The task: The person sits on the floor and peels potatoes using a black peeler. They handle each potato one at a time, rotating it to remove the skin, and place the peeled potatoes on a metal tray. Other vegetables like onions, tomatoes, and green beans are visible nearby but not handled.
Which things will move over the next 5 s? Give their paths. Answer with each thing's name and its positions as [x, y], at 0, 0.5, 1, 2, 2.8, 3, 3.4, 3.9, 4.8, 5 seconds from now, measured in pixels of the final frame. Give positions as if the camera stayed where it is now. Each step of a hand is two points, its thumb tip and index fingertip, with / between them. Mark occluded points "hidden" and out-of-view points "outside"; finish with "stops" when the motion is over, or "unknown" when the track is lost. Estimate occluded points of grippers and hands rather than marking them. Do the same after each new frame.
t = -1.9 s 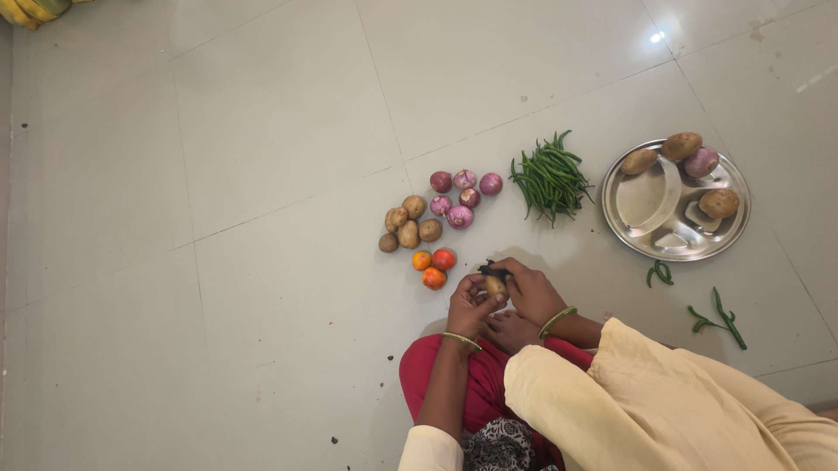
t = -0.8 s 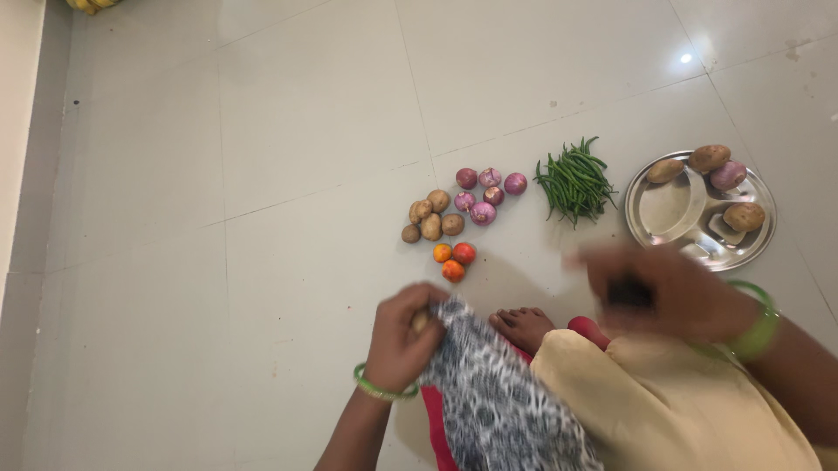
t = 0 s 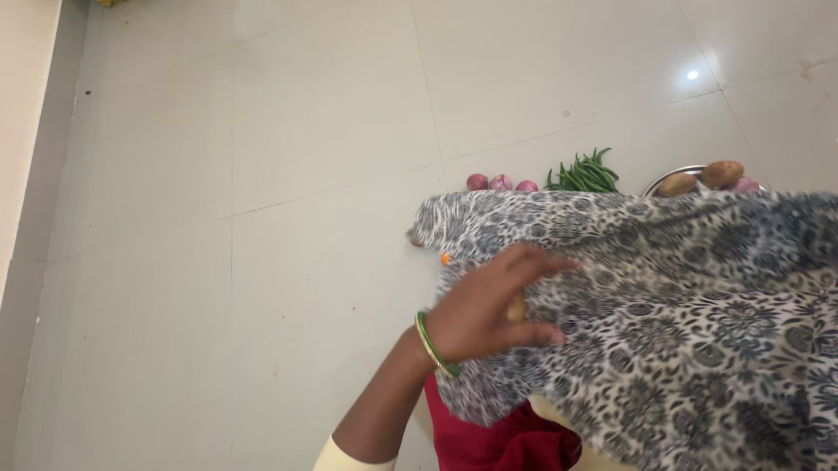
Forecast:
small brown potato: [516, 307] [538, 345] hidden hidden hidden [510, 230] [531, 243] [520, 231] stops
black peeler: hidden hidden [734, 237] hidden [604, 225] [559, 218] [538, 222] [543, 235] [531, 212] [537, 216]
left hand: [568, 350]/[580, 268] [575, 372]/[575, 357] [526, 254]/[529, 251] [526, 321]/[513, 307] [512, 263]/[502, 266] [509, 232]/[512, 226] [527, 236]/[534, 230] [521, 234]/[520, 226] [519, 225]/[515, 211] [527, 229]/[524, 212]
right hand: [726, 330]/[726, 315] [784, 331]/[792, 328] [703, 254]/[708, 246] [557, 330]/[549, 306] [588, 208]/[589, 217] [561, 201]/[549, 200] [546, 225]/[532, 211] [548, 234]/[534, 212] [552, 245]/[527, 194] [566, 246]/[532, 199]

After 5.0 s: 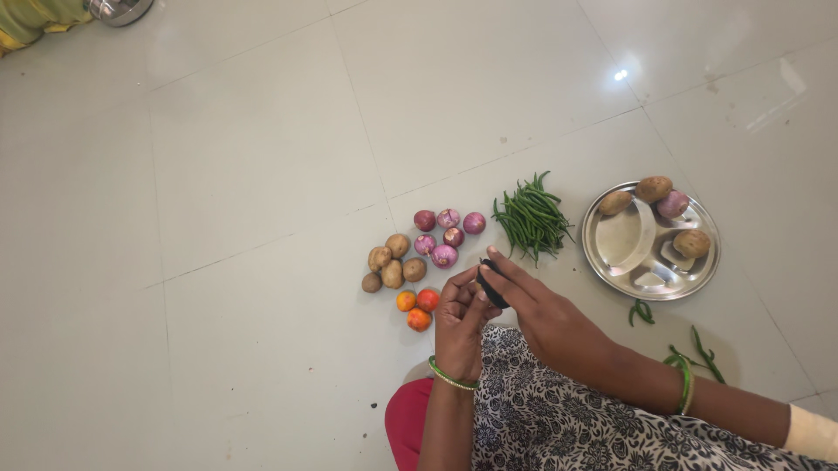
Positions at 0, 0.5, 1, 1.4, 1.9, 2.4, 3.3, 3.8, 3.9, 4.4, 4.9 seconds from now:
small brown potato: [478, 287] [489, 287] [500, 291] [483, 282] [509, 305] [508, 307] [508, 302] [487, 286] [498, 299] [484, 279] [504, 298]
black peeler: [491, 284] [514, 291] [525, 282] [504, 279] [510, 282] [510, 285] [520, 285] [509, 285] [510, 287] [514, 286] [524, 289]
left hand: [484, 289]/[480, 269] [483, 293]/[479, 271] [493, 299]/[489, 274] [486, 290]/[477, 267] [505, 309]/[496, 284] [505, 308]/[498, 284] [505, 310]/[496, 282] [496, 300]/[485, 274] [503, 304]/[493, 278] [482, 292]/[474, 269] [497, 304]/[493, 278]
right hand: [524, 313]/[484, 268] [518, 305]/[511, 276] [524, 289]/[511, 269] [513, 297]/[500, 260] [529, 287]/[510, 274] [532, 293]/[510, 280] [531, 291]/[517, 275] [524, 302]/[508, 284] [525, 301]/[509, 284] [525, 304]/[515, 287] [527, 294]/[523, 279]

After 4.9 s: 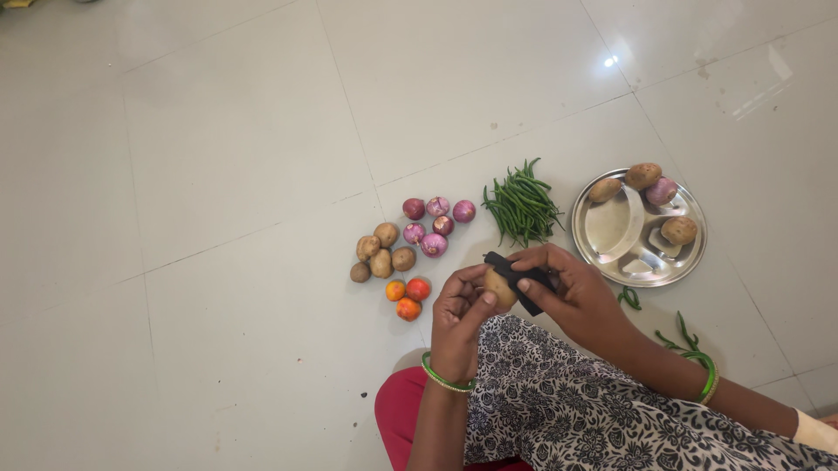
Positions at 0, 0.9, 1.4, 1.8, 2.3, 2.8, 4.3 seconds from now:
small brown potato: [499, 289] [496, 280] [496, 285] [492, 277] [507, 287] [483, 269] [497, 281]
left hand: [492, 295]/[488, 269] [495, 296]/[483, 260] [506, 298]/[492, 264] [491, 289]/[483, 260] [502, 298]/[495, 268] [487, 286]/[477, 255] [508, 298]/[491, 268]

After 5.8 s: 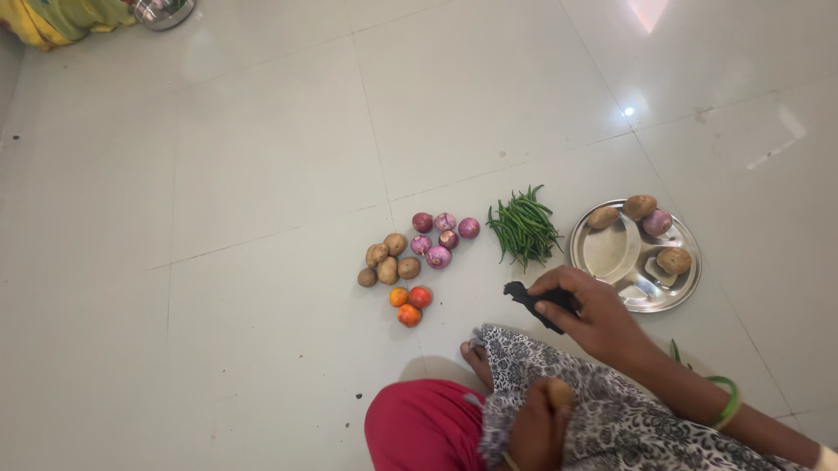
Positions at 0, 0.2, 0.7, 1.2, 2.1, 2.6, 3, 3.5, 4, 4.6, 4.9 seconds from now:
small brown potato: [558, 394] [558, 387] [538, 363] [439, 320] [523, 308] [523, 293] [522, 287] [518, 295] [515, 286] [517, 293] [509, 288]
black peeler: [541, 304] [584, 306] [721, 303] [815, 272] [591, 298] [545, 295] [541, 298] [539, 296] [534, 300] [534, 290] [528, 293]
left hand: [567, 402]/[551, 374] [559, 386]/[549, 369] [546, 376]/[520, 342] [440, 348]/[417, 292] [530, 319]/[520, 293] [527, 297]/[523, 286] [518, 291]/[514, 278] [523, 297]/[514, 282] [516, 287]/[502, 275] [523, 298]/[515, 280] [509, 291]/[498, 279]
right hand: [540, 308]/[536, 293] [580, 317]/[572, 293] [734, 321]/[720, 293] [826, 287]/[809, 260] [591, 298]/[583, 281] [549, 303]/[540, 287] [538, 297]/[531, 286] [537, 297]/[533, 285] [531, 300]/[526, 287] [535, 291]/[527, 279] [527, 295]/[521, 283]

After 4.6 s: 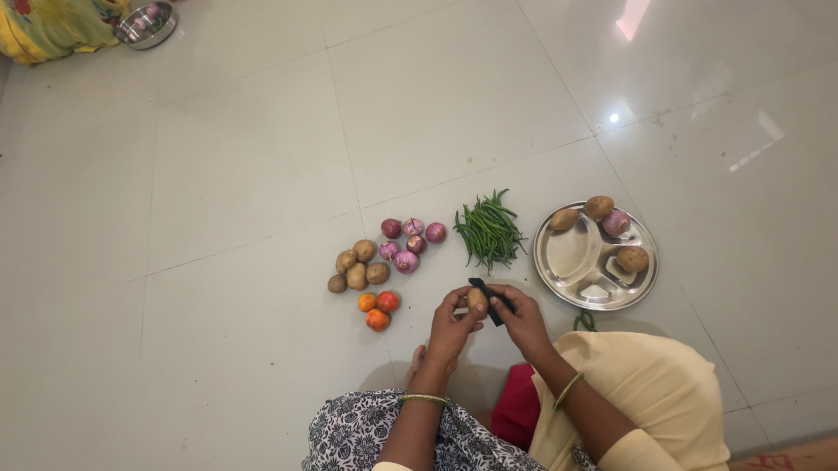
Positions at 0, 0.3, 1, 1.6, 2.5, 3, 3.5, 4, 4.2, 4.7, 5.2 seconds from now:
small brown potato: [477, 302] [471, 298] [558, 388] [560, 368] [409, 343] [358, 353] [434, 309] [461, 300] [471, 308] [466, 298] [473, 305]
black peeler: [492, 300] [489, 302] [545, 268] [544, 260] [499, 281] [421, 344] [484, 313] [475, 303] [480, 300] stops
left hand: [481, 307]/[475, 290] [469, 301]/[460, 289] [554, 382]/[568, 378] [548, 362]/[563, 360] [389, 354]/[408, 332] [350, 357]/[360, 342] [435, 314]/[429, 297] [463, 302]/[458, 298] [471, 305]/[468, 298] [464, 300]/[461, 288] [477, 309]/[473, 293]
right hand: [493, 301]/[486, 288] [488, 304]/[482, 293] [548, 265]/[544, 256] [550, 256]/[547, 247] [501, 279]/[492, 268] [423, 346]/[417, 335] [486, 317]/[480, 306] [484, 309]/[474, 296] [487, 302]/[478, 290] stops

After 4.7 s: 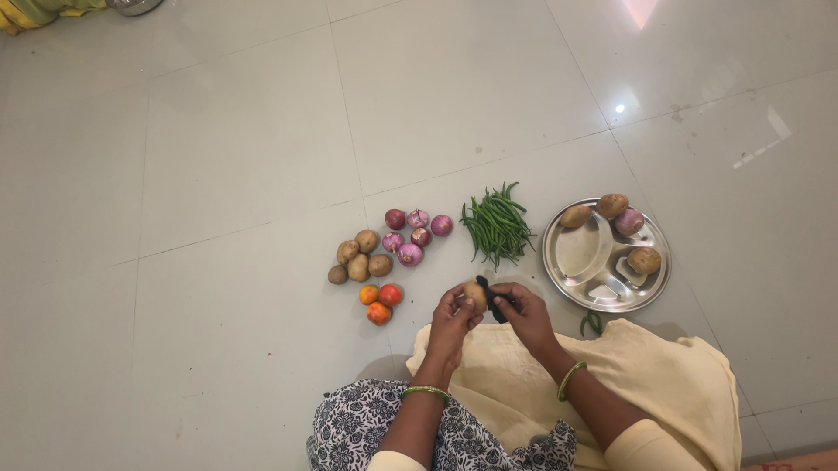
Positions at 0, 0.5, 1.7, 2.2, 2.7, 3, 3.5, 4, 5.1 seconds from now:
small brown potato: [474, 297] [481, 305] [491, 309] [478, 302] [489, 305] [478, 297] [486, 305] [474, 299] [465, 293]
black peeler: [494, 300] [496, 298] [510, 299] [503, 303] [505, 299] [500, 305] [504, 301] [498, 307] [483, 327]
left hand: [472, 299]/[469, 286] [485, 309]/[481, 292] [493, 314]/[487, 298] [481, 305]/[474, 292] [488, 310]/[484, 294] [477, 303]/[472, 287] [488, 311]/[484, 290] [478, 304]/[469, 289] [468, 300]/[458, 285]
right hand: [496, 301]/[491, 291] [497, 299]/[492, 291] [504, 297]/[500, 289] [492, 309]/[490, 291] [502, 298]/[493, 289] [496, 304]/[491, 291] [501, 299]/[494, 290] [495, 308]/[489, 295] [485, 333]/[476, 323]

